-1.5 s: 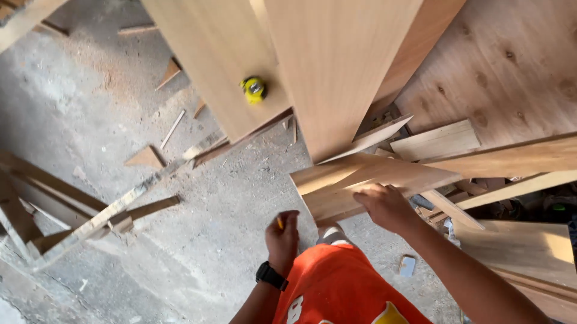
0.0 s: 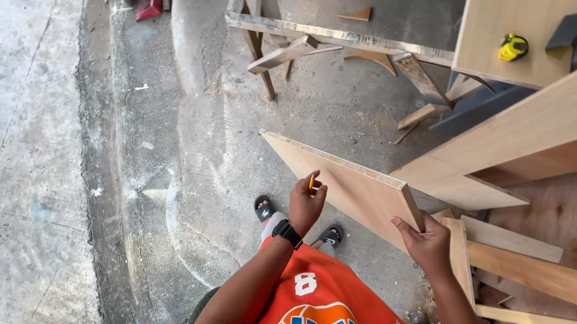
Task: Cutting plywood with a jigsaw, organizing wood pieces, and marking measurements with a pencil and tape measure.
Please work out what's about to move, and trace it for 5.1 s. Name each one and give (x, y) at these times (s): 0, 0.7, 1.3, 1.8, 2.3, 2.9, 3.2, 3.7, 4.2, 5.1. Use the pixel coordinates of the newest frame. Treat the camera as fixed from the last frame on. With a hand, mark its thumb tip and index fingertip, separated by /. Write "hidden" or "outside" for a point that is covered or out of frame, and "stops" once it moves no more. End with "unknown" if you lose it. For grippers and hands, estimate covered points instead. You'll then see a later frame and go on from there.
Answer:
rectangular plywood panel: (347, 193) (224, 62) outside outside outside stops
short orange pencil: (311, 183) (214, 48) outside outside outside outside outside outside outside outside
left hand: (323, 187)/(319, 171) (164, 71)/(170, 88) outside outside outside outside outside outside outside outside
right hand: (395, 222)/(401, 220) (204, 28)/outside (351, 31)/(359, 46) (342, 8)/(343, 17) outside outside/(302, 11) outside outside outside outside

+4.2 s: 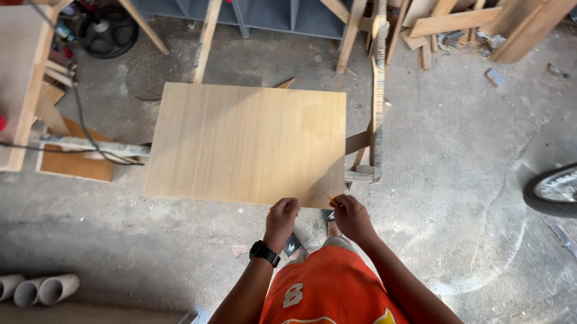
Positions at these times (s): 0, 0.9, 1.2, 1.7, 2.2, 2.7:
short orange pencil: (334, 201) (368, 186) (400, 175) (464, 114) (439, 31) outside
left hand: (299, 203)/(300, 203) (309, 214)/(307, 213) (354, 188)/(349, 184) (432, 134)/(425, 135) (417, 82)/(413, 87) (404, 40)/(398, 48)
right hand: (336, 206)/(333, 202) (360, 188)/(357, 187) (390, 175)/(386, 172) (458, 115)/(447, 113) (428, 33)/(421, 34) outside

